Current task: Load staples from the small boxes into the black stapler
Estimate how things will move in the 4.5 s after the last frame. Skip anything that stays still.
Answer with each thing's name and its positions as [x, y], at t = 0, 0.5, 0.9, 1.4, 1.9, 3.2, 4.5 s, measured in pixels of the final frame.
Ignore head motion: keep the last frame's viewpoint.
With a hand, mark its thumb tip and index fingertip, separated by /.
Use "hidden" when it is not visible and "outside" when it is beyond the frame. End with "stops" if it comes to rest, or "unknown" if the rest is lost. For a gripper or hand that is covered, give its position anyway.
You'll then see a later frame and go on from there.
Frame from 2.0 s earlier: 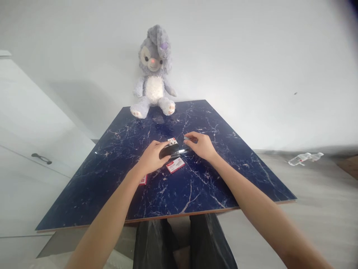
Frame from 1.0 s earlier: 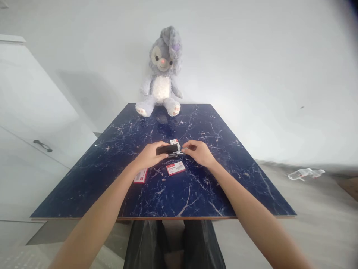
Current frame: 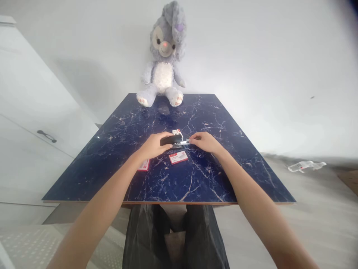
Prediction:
red and white staple box: hidden hidden hidden [165, 135] [165, 135] [165, 135] [167, 145]
left hand: [172, 145]/[175, 136] [172, 145]/[175, 135] [173, 145]/[177, 134] [165, 150]/[164, 144] [158, 151]/[161, 143] [172, 161]/[171, 155] [169, 148]/[170, 142]
right hand: [190, 140]/[190, 141] [189, 141]/[187, 142] [186, 142]/[185, 141] [191, 135]/[195, 143] [189, 139]/[189, 129] [184, 142]/[183, 125] [187, 161]/[182, 128]

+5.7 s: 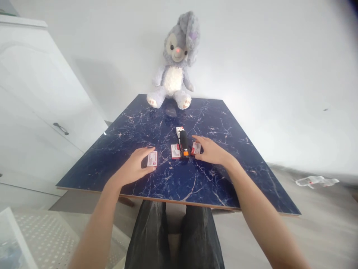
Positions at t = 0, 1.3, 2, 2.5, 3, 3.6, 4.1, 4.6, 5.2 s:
red and white staple box: [152, 158] [175, 145] [176, 148] [177, 147] [177, 151] [178, 149] stops
small white patterned staple box: [180, 131] [180, 131] [180, 131] [180, 131] [178, 132] [177, 132] [174, 137] [175, 140] [177, 141]
left hand: [154, 167]/[156, 148] [178, 154]/[179, 130] [179, 160]/[180, 133] [182, 161]/[176, 129] [183, 166]/[175, 129] [169, 137]/[167, 128] [168, 139]/[171, 133] [171, 144]/[173, 136] [180, 163]/[177, 136]
right hand: [195, 154]/[192, 135] [189, 139]/[185, 135] [187, 140]/[185, 137] [188, 139]/[185, 140] [183, 125]/[179, 123] [182, 128]/[179, 123] [183, 134]/[178, 129] [191, 133]/[186, 129] [192, 134]/[188, 131]

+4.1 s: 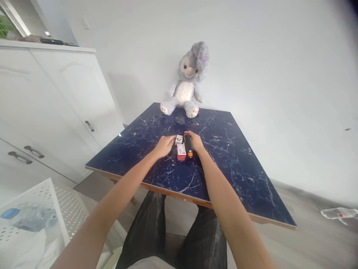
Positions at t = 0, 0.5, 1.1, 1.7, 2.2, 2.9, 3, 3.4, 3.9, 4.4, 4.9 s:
black stapler: [189, 146] [189, 145] [189, 145] [222, 138] [228, 137] [231, 135] [232, 134] [233, 130] stops
red and white staple box: [181, 150] [181, 150] [182, 149] [214, 137] [218, 136] [222, 138] stops
small white patterned staple box: [179, 139] [179, 140] [180, 141] [212, 130] [218, 129] [223, 130] stops
left hand: [174, 140]/[177, 135] [175, 144]/[178, 137] [181, 161]/[181, 138] [215, 145]/[213, 130] [221, 146]/[219, 126] [227, 147]/[223, 127] [227, 146]/[222, 127] [223, 144]/[222, 128] [220, 142]/[221, 132] stops
right hand: [188, 137]/[183, 133] [195, 137]/[190, 133] [195, 138]/[192, 135] [234, 135]/[234, 132] [224, 144]/[230, 132] [226, 144]/[232, 132] [225, 142]/[233, 132] [220, 140]/[224, 132] stops

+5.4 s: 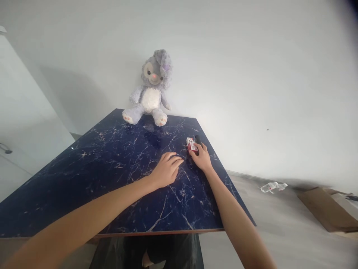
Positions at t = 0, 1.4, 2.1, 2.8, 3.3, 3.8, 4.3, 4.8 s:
black stapler: [199, 140] [196, 141] [159, 138] [126, 142] [126, 144] [126, 145] stops
red and white staple box: [193, 146] [190, 147] [151, 147] [120, 144] [118, 144] [117, 143] stops
small white patterned staple box: [190, 140] [189, 141] [150, 140] [124, 137] [124, 138] stops
left hand: [178, 166]/[185, 160] [160, 162]/[153, 170] [143, 148]/[144, 147] [114, 142]/[118, 144] [113, 143]/[115, 141] [116, 142]/[118, 140] [115, 142]/[116, 141] [111, 142]/[114, 141]
right hand: [192, 150]/[195, 143] [193, 144]/[193, 145] [160, 141]/[161, 143] [124, 151]/[127, 144] [133, 145]/[133, 131] [133, 145]/[132, 132] [126, 156]/[126, 138] [117, 167]/[115, 153]

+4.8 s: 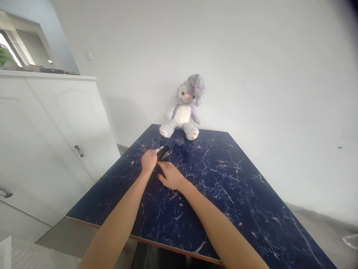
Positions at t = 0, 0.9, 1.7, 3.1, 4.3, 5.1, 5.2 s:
left hand: [154, 151]/[155, 151] [150, 150]/[150, 148] [148, 155]/[148, 149] [146, 148]/[145, 146] [150, 149]/[148, 149] [151, 153]/[151, 152] [152, 153]/[153, 152]
right hand: [159, 175]/[157, 162] [158, 175]/[157, 166] [159, 176]/[157, 168] [164, 169]/[163, 166] stops

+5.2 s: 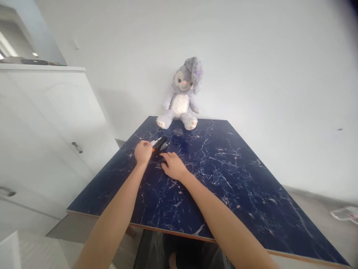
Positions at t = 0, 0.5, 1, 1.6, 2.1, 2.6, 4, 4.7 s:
left hand: [148, 145]/[149, 144] [150, 145]/[148, 144] [144, 140]/[142, 138] [147, 144]/[150, 145] [148, 144]/[150, 143] [150, 145]/[153, 144] [143, 142]/[143, 141] [150, 144]/[151, 143]
right hand: [162, 163]/[158, 155] [162, 162]/[161, 153] [162, 162]/[161, 154] [166, 149]/[168, 140] [164, 151]/[166, 141] [165, 153]/[165, 141] [159, 155]/[164, 143] [159, 155]/[164, 144]

